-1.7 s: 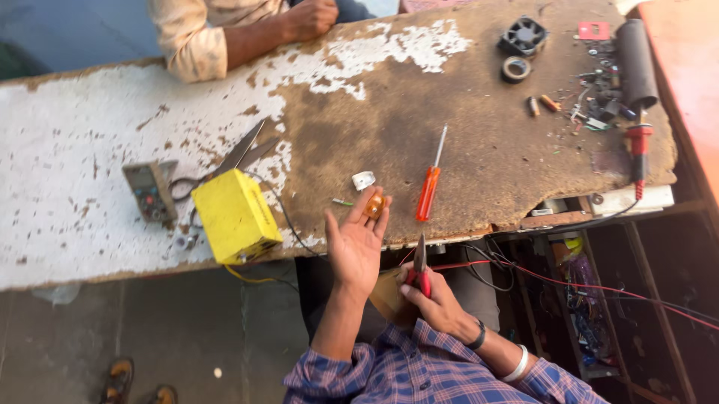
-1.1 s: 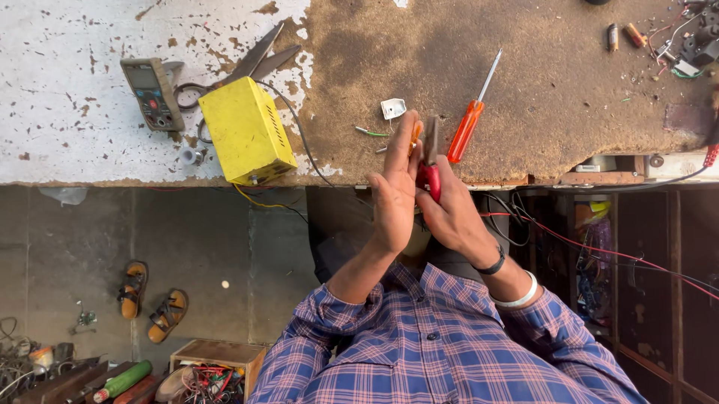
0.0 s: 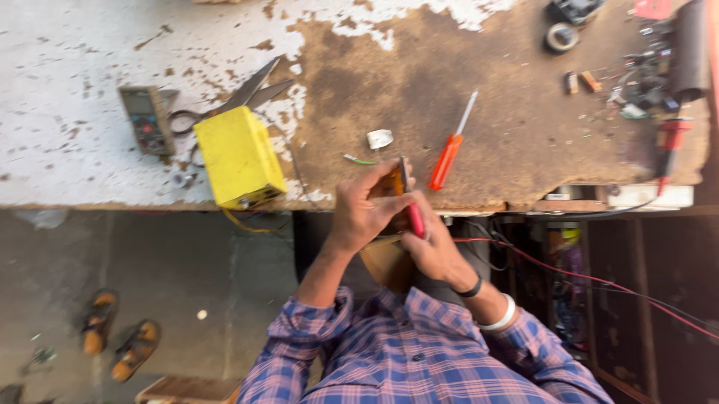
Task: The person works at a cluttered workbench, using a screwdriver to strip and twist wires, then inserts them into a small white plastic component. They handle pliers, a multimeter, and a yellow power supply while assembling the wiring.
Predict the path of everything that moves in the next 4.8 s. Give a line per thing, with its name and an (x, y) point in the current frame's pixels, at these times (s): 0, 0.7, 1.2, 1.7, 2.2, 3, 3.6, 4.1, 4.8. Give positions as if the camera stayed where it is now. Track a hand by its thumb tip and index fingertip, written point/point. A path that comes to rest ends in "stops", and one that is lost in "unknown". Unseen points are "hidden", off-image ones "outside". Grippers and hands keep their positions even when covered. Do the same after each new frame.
red-handled pliers: (411, 204) (523, 130) (544, 150) stops
orange plastic plug half: (397, 182) (347, 175) (333, 163) (334, 163) (340, 157) (348, 139) stops
white plastic plug half: (380, 138) (380, 138) (380, 138) (376, 146) (423, 162) (415, 163) (421, 179) (407, 164) (397, 160)
orange-handled screwdriver: (452, 149) (452, 149) (439, 162) (489, 134) stops
thin white wire strand: hidden hidden hidden hidden hidden (417, 174) (450, 157) (475, 144) (439, 139)
left hand: (410, 198)/(401, 163) (330, 183)/(353, 153) (351, 169)/(336, 147) (354, 167)/(335, 144) (350, 166)/(338, 143) (415, 174)/(409, 156) (431, 190)/(427, 164) (424, 173)/(414, 149) (417, 171)/(405, 147)
right hand: (407, 240)/(397, 206) (525, 163)/(531, 146) (414, 185)/(419, 161) (386, 157)/(379, 140) (423, 167)/(434, 166) (423, 177)/(422, 163) (427, 181)/(428, 172) (452, 149)/(469, 160) (514, 223)/(514, 223)

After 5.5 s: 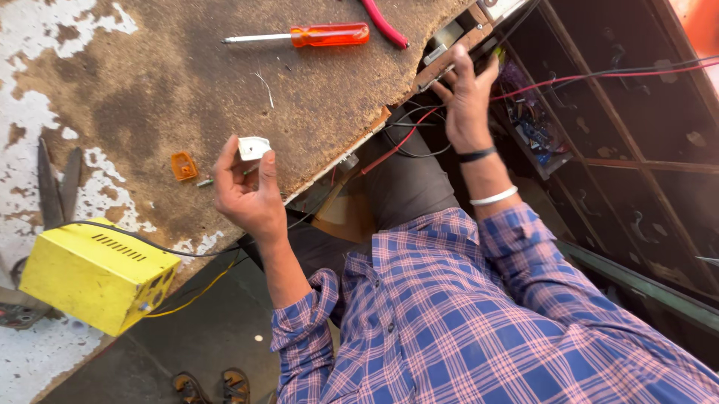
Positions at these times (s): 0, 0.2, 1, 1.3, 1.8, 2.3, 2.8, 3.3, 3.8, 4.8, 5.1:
white plastic plug half: (254, 148) (257, 149) (250, 143) (252, 146) (288, 127) stops
small green screwdriver: hidden hidden (456, 111) (456, 111) (504, 85) (392, 141) (304, 172) (290, 174) (292, 174) (300, 183) (300, 185)
wooden drawer: (452, 54) (454, 54) (460, 103) (460, 109) stops
short green wire: (206, 182) (206, 182) (206, 182) (206, 182) (206, 182) (229, 192) (234, 186) (246, 184) (249, 183) (262, 193) (261, 194)
left hand: (272, 154)/(237, 141) (272, 154)/(237, 140) (267, 152)/(234, 136) (270, 157)/(236, 141) (230, 203)/(201, 194) (227, 196)/(219, 197) (243, 199)/(245, 185) (248, 195)/(252, 181) (253, 197)/(250, 182) (264, 199)/(261, 187) (262, 200)/(260, 187)
right hand: (461, 52)/(493, 50) (444, 59)/(487, 59) (485, 147)/(478, 135) (512, 100)/(523, 78) (490, 90)/(526, 54) (383, 138)/(400, 100) (298, 174)/(302, 164) (285, 166)/(292, 165) (288, 169)/(293, 167) (297, 186)/(292, 179) (303, 190)/(289, 178)

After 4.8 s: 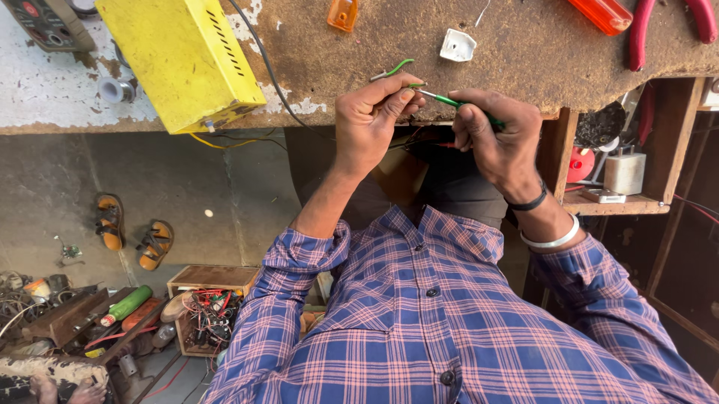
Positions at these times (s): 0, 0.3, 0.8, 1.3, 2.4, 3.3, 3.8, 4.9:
small green screwdriver: (461, 105) (454, 106) (456, 99) (460, 92) (465, 87) (448, 68) (429, 81) (472, 99)
short green wire: (416, 86) (414, 86) (414, 82) (408, 82) (411, 72) (408, 65) hidden hidden
left hand: (411, 93)/(418, 79) (409, 93)/(418, 78) (407, 91)/(414, 76) (405, 90)/(411, 74) (406, 87)/(411, 66) (410, 84)/(411, 67) (412, 79)/(417, 68) (438, 95)/(442, 85)
right hand: (461, 106)/(455, 96) (454, 114)/(452, 92) (460, 96)/(465, 94) (451, 96)/(464, 88) (463, 92)/(462, 80) (411, 65)/(416, 60) (425, 75)/(431, 63) (445, 82)/(455, 76)

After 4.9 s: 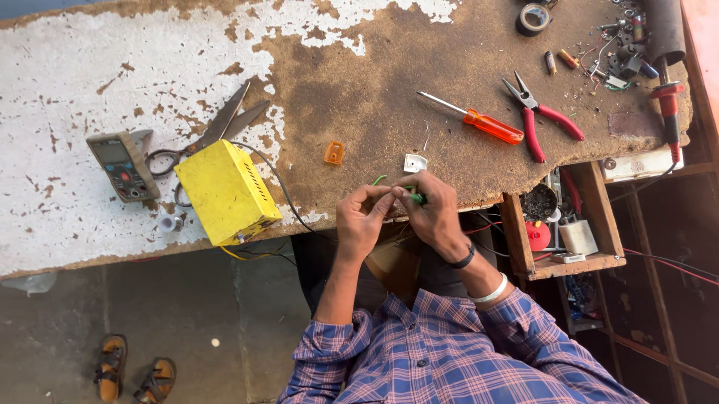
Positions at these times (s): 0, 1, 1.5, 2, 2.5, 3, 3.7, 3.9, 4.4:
small green screwdriver: (416, 198) (408, 190) (407, 192) (405, 183) (405, 182) (470, 143) (456, 167) (469, 162) (460, 168)
left hand: (392, 198)/(393, 192) (389, 194)/(387, 184) (383, 191)/(384, 185) (377, 190)/(377, 183) (376, 193)/(379, 187) (367, 190)/(369, 182) (341, 185)/(337, 177) (337, 193)/(324, 174) (366, 191)/(363, 186)
right hand: (394, 189)/(400, 185) (398, 193)/(400, 187) (397, 197)/(400, 184) (390, 189)/(394, 176) (388, 188)/(393, 185) (455, 143)/(462, 150) (440, 165)/(454, 145) (458, 170)/(469, 158) (449, 164)/(454, 160)

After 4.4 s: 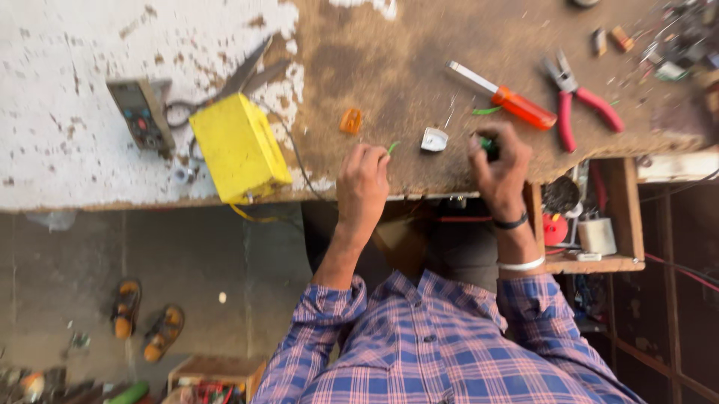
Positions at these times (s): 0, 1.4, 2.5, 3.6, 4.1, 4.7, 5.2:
small green screwdriver: (486, 144) (426, 168) (430, 170) (422, 171) (420, 168) (421, 168) (427, 168)
short green wire: (391, 148) (381, 155) (393, 163) (388, 162) (387, 150) (388, 154) (392, 166)
right hand: (476, 139)/(482, 135) (432, 164)/(428, 163) (422, 175)/(432, 169) (426, 167)/(424, 179) (423, 162)/(423, 178) (423, 164)/(423, 173) (425, 168)/(427, 168)

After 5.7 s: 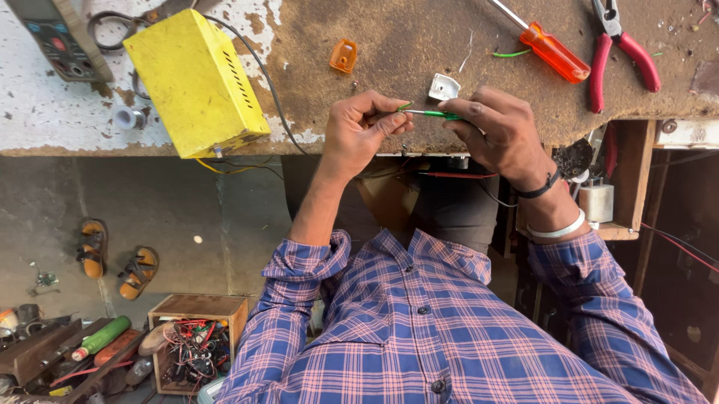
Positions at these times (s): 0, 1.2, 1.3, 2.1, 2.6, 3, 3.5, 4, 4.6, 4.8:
small green screwdriver: (445, 114) (469, 117) (478, 114) (470, 116) (441, 104) (428, 117) (446, 97) (452, 95) (456, 89) (459, 86)
short green wire: (404, 107) (418, 104) (420, 105) (418, 105) hidden hidden hidden (432, 100) hidden hidden
left hand: (401, 117)/(404, 105) (417, 113)/(420, 104) (418, 115)/(421, 105) (416, 114)/(420, 102) (426, 116)/(429, 108) (425, 116)/(431, 105) (425, 109)/(420, 85) (419, 114)/(418, 108) (421, 111)/(423, 105) (420, 110)/(423, 103)
right hand: (444, 125)/(444, 106) (461, 121)/(467, 115) (464, 122)/(473, 108) (456, 123)/(465, 110) (424, 114)/(428, 92) (433, 114)/(435, 104) (431, 105)/(437, 96) (432, 113)/(431, 113) (434, 101)/(439, 101) (435, 97)/(443, 98)

